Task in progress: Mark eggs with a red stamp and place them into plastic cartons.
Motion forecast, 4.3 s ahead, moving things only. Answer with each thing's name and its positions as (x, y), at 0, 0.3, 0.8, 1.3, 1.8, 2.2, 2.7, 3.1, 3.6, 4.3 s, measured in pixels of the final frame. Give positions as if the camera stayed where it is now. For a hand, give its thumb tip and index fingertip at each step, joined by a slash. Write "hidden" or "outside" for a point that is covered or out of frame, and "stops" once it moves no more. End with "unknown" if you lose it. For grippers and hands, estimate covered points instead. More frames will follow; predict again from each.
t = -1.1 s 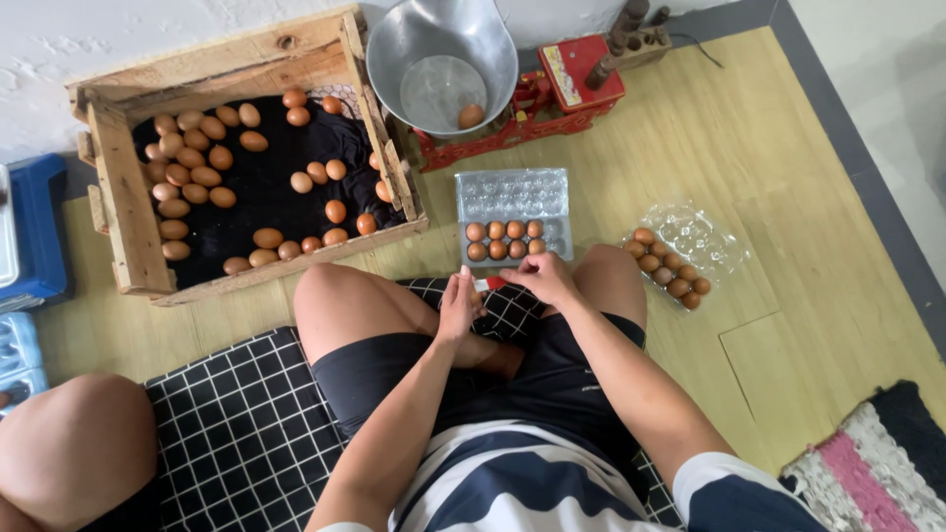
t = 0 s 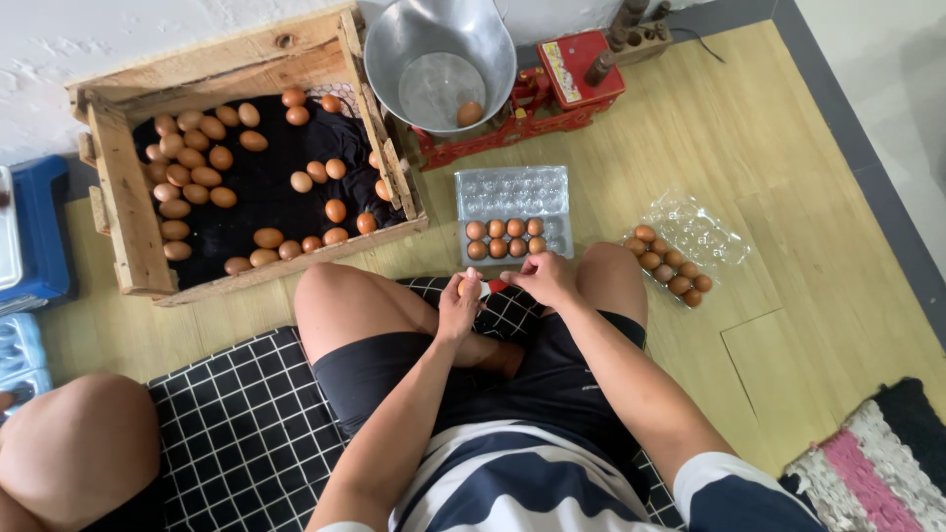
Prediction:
brown egg: (471, 300) (471, 299) (472, 300) (473, 296) (472, 296) (472, 297) (472, 283) (471, 282) (475, 280) (481, 287)
left hand: (474, 271)/(479, 277) (472, 270)/(475, 273) (474, 272)/(477, 275) (470, 269)/(480, 281) (465, 268)/(477, 280) (471, 271)/(481, 280) (485, 284)/(478, 273) (484, 290)/(478, 269) (469, 269)/(484, 280) (477, 274)/(484, 274)

